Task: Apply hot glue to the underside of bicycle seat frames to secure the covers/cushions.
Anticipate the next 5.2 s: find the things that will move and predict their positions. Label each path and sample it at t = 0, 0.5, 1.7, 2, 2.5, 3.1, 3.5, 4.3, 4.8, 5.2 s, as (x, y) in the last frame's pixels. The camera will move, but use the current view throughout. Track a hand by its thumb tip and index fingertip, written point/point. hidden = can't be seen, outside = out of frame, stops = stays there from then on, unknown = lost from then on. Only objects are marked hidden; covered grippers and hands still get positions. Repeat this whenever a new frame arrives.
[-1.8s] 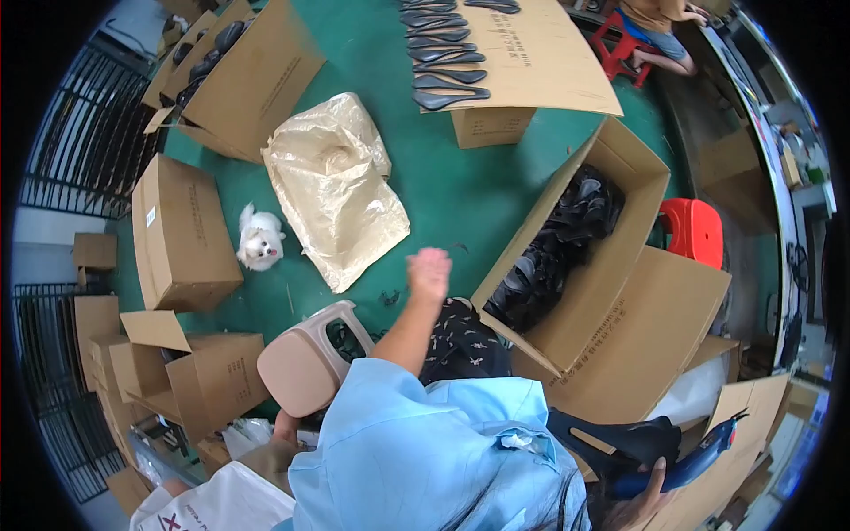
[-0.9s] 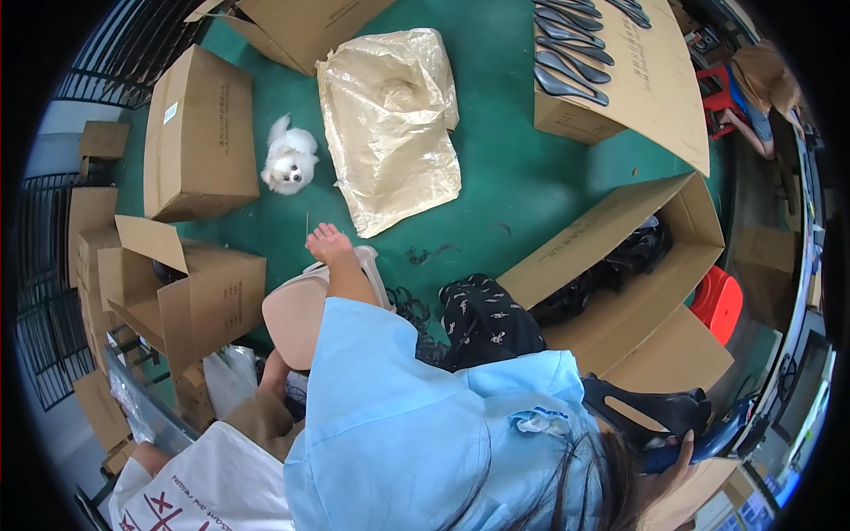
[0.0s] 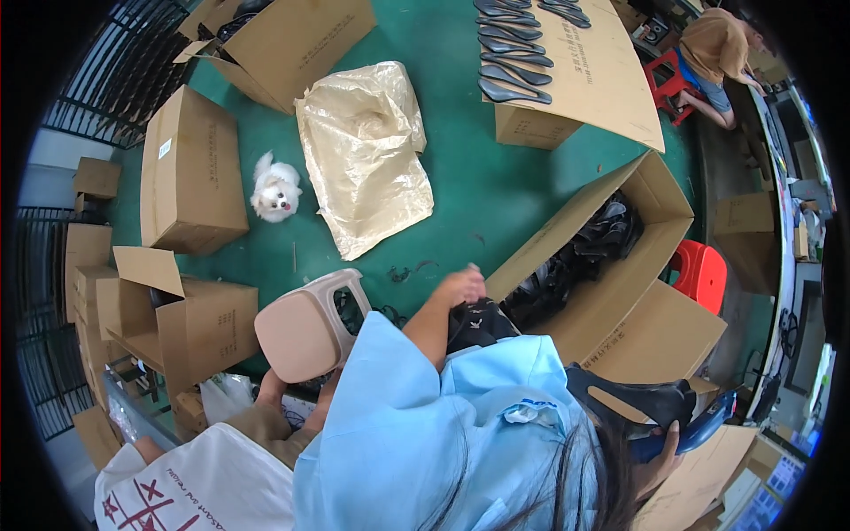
blue electric cutter: (700, 427) (706, 410) (670, 481) (664, 499) (676, 445) (675, 443) (665, 464) (641, 490) (639, 492) (646, 484)
black bicycle saddle: (634, 400) (640, 386) (663, 415) (688, 429) (731, 405) (726, 425) (720, 443) (708, 464) stops
left hand: (475, 268)/(482, 281) (278, 261)/(287, 250) (672, 445)/(667, 451) (698, 438)/(688, 447) (743, 401)/(734, 420) (736, 423)/(725, 439) (729, 444)/(717, 458) (717, 465)/(702, 481) stops
right hand: (662, 431)/(683, 425) (675, 414)/(695, 404) (662, 463)/(661, 466) (660, 484)/(651, 490) (670, 432)/(660, 455) (670, 428)/(655, 453) (660, 448)/(644, 471) (643, 474)/(619, 493) (642, 473)/(624, 494) (644, 467)/(631, 490)

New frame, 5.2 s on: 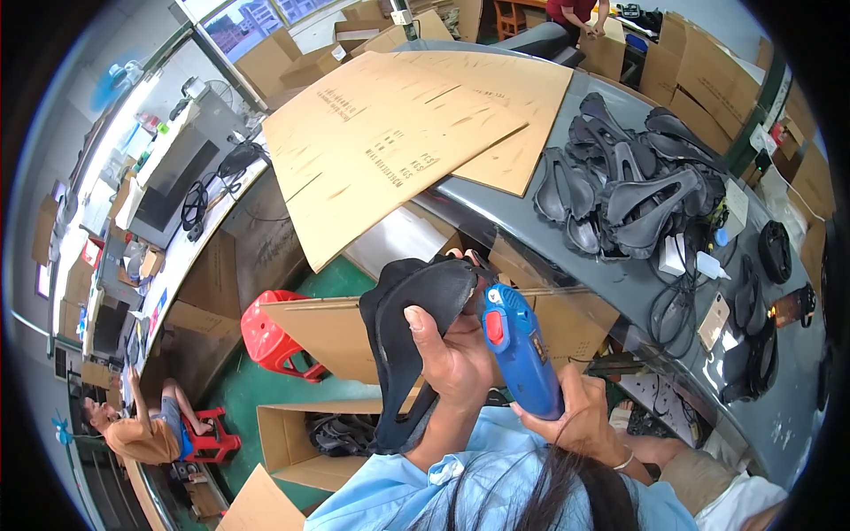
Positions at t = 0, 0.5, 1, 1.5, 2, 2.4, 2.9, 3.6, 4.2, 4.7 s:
blue electric cutter: (521, 352) (517, 352) (519, 359) (521, 364) (530, 371) (531, 374) (529, 374) (536, 375) (540, 376) (546, 373)
black bicycle saddle: (405, 332) (395, 338) (380, 342) (368, 321) (384, 257) (420, 260) (447, 297) (481, 329) (456, 378) (440, 380)
left hand: (399, 320)/(430, 261) (405, 312)/(439, 270) (443, 302)/(423, 272) (466, 319)/(457, 282) (476, 339)/(497, 311) (505, 342)/(515, 323) (526, 362)/(534, 332) (522, 385)/(547, 305) (485, 330)/(453, 269) (501, 341)/(499, 279)
right hand: (518, 414)/(552, 389) (516, 412)/(549, 389) (527, 416)/(558, 395) (531, 421)/(564, 402) (546, 423)/(574, 404) (533, 439)/(568, 411) (521, 450)/(560, 416) (528, 440)/(555, 400) (536, 436)/(569, 411) (549, 429)/(579, 407)

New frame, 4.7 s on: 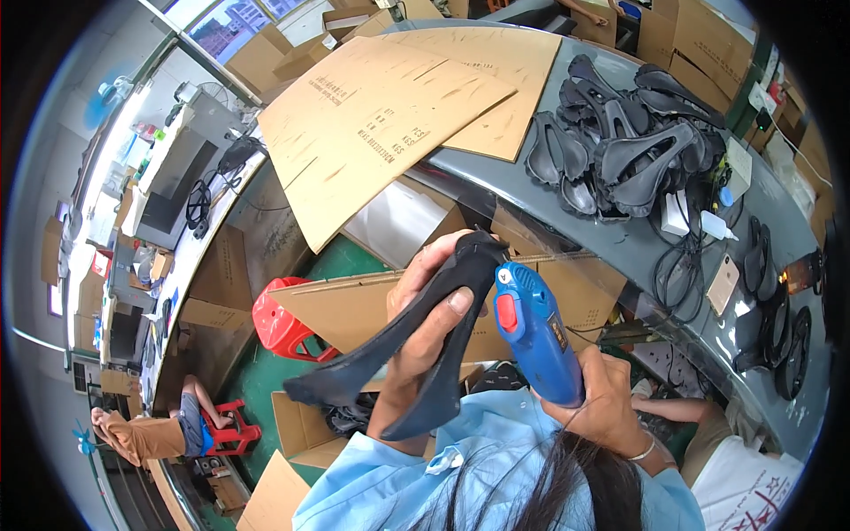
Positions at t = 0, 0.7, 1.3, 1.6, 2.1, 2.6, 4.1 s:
blue electric cutter: (537, 335) (535, 335) (525, 328) (525, 321) (519, 323) (517, 323) (628, 260)
black bicycle saddle: (412, 339) (342, 262) (362, 259) (378, 264) (392, 285) (388, 299) (540, 349)
left hand: (471, 295)/(471, 233) (467, 297)/(490, 267) (409, 261)/(425, 181) (357, 223)/(358, 185) (410, 253)/(405, 225) (440, 266)/(435, 237) (530, 341)/(555, 330)
right hand: (543, 396)/(573, 372) (563, 382)/(589, 364) (540, 392)/(569, 361) (542, 385)/(570, 355) (532, 391)/(565, 363) (536, 391)/(567, 361) (606, 338)/(613, 305)

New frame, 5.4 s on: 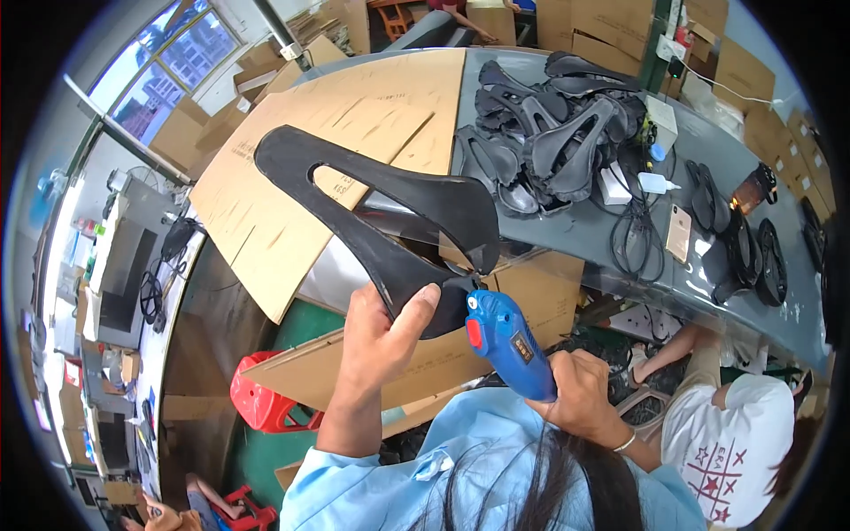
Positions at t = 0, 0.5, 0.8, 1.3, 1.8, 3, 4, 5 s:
blue electric cutter: (510, 345) (562, 356) (624, 337) (668, 332) (652, 306) (636, 263) (554, 308) (543, 318)
black bicycle saddle: (392, 219) (583, 238) (683, 224) (706, 201) stops
black bicycle saddle: (571, 150) (571, 150) (571, 150) (571, 150) (571, 150) (541, 189) (511, 236) (529, 251)
left hand: (430, 286)/(428, 296) (554, 289)/(540, 272) (679, 205)/(679, 208) (701, 187)/(693, 192) (625, 134)/(625, 128) (508, 190)/(524, 188) (455, 260)/(455, 232) (460, 283)/(458, 238)
right hand: (532, 393)/(556, 376) (557, 410)/(590, 385) (609, 383)/(631, 366) (644, 350)/(663, 354) (630, 335)/(643, 328) (597, 302)/(619, 283) (539, 371)/(580, 341) (550, 381)/(584, 358)

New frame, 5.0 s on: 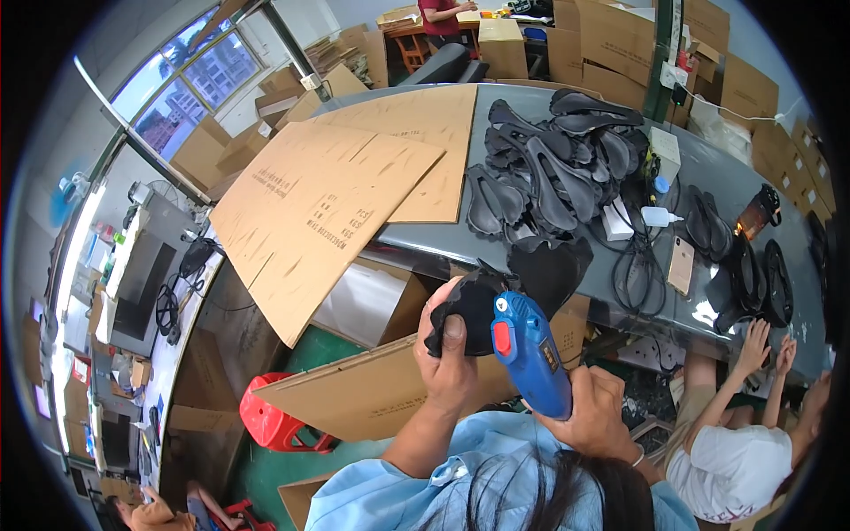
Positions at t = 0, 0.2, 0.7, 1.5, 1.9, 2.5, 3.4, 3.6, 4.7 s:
blue electric cutter: (531, 353) (535, 352) (542, 353) (525, 344) (536, 300) (569, 272) (517, 360) (517, 364) (519, 374)
black bicycle saddle: (511, 295) (497, 310) (450, 341) (452, 359) (480, 382) (479, 326) (368, 344) (362, 354) (335, 270)
left hand: (449, 323)/(451, 282) (447, 310)/(452, 275) (452, 296)/(457, 277) (480, 325)/(476, 292) (502, 351)/(502, 325) (499, 319)/(518, 300) (403, 312)/(393, 276) (419, 316)/(402, 285) (457, 337)/(470, 305)
right hand: (538, 411)/(569, 391) (545, 409)/(573, 387) (562, 401)/(588, 386) (532, 402)/(566, 374) (527, 372)/(544, 320) (556, 347)/(562, 293) (530, 410)/(562, 393) (534, 417)/(556, 388) (539, 418)/(570, 403)

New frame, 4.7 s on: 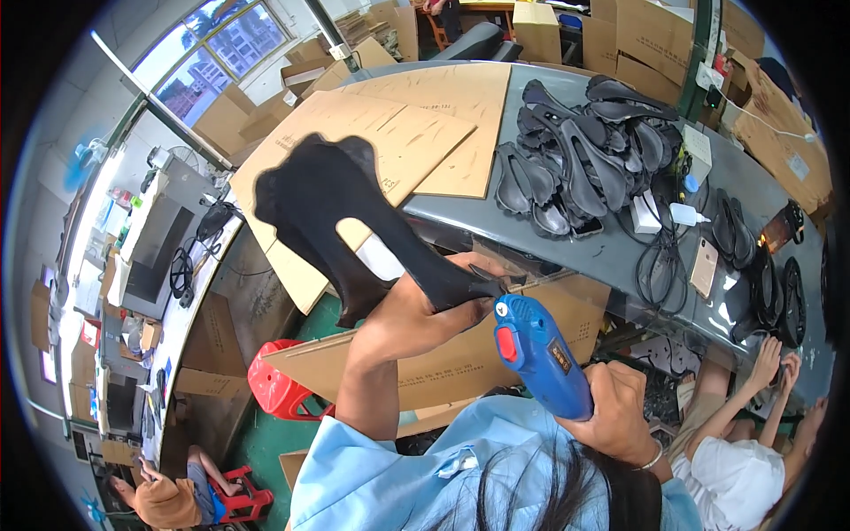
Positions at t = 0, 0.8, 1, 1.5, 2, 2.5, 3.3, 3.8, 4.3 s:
blue electric cutter: (542, 357) (538, 354) (538, 352) (570, 318) (557, 325) (544, 330) (546, 337) (541, 346) (531, 338)
black bicycle saddle: (361, 232) (445, 276) (453, 292) (481, 288) (447, 312) (459, 321) (374, 306) (352, 271) (395, 261)
left hand: (484, 312)/(501, 279) (532, 310)/(538, 288) (543, 326)/(550, 304) (515, 379)/(538, 342) (470, 266)/(472, 234) (491, 281)/(459, 220) (462, 293)/(478, 255) (474, 309)/(497, 282) (491, 297)/(510, 258)
right hand: (557, 405)/(591, 393) (534, 421)/(571, 393) (531, 420)/(567, 389) (551, 386)/(586, 344) (538, 398)/(583, 369) (533, 389)/(576, 372) (560, 388)/(589, 371) (562, 392)/(589, 377) (540, 394)/(569, 372)

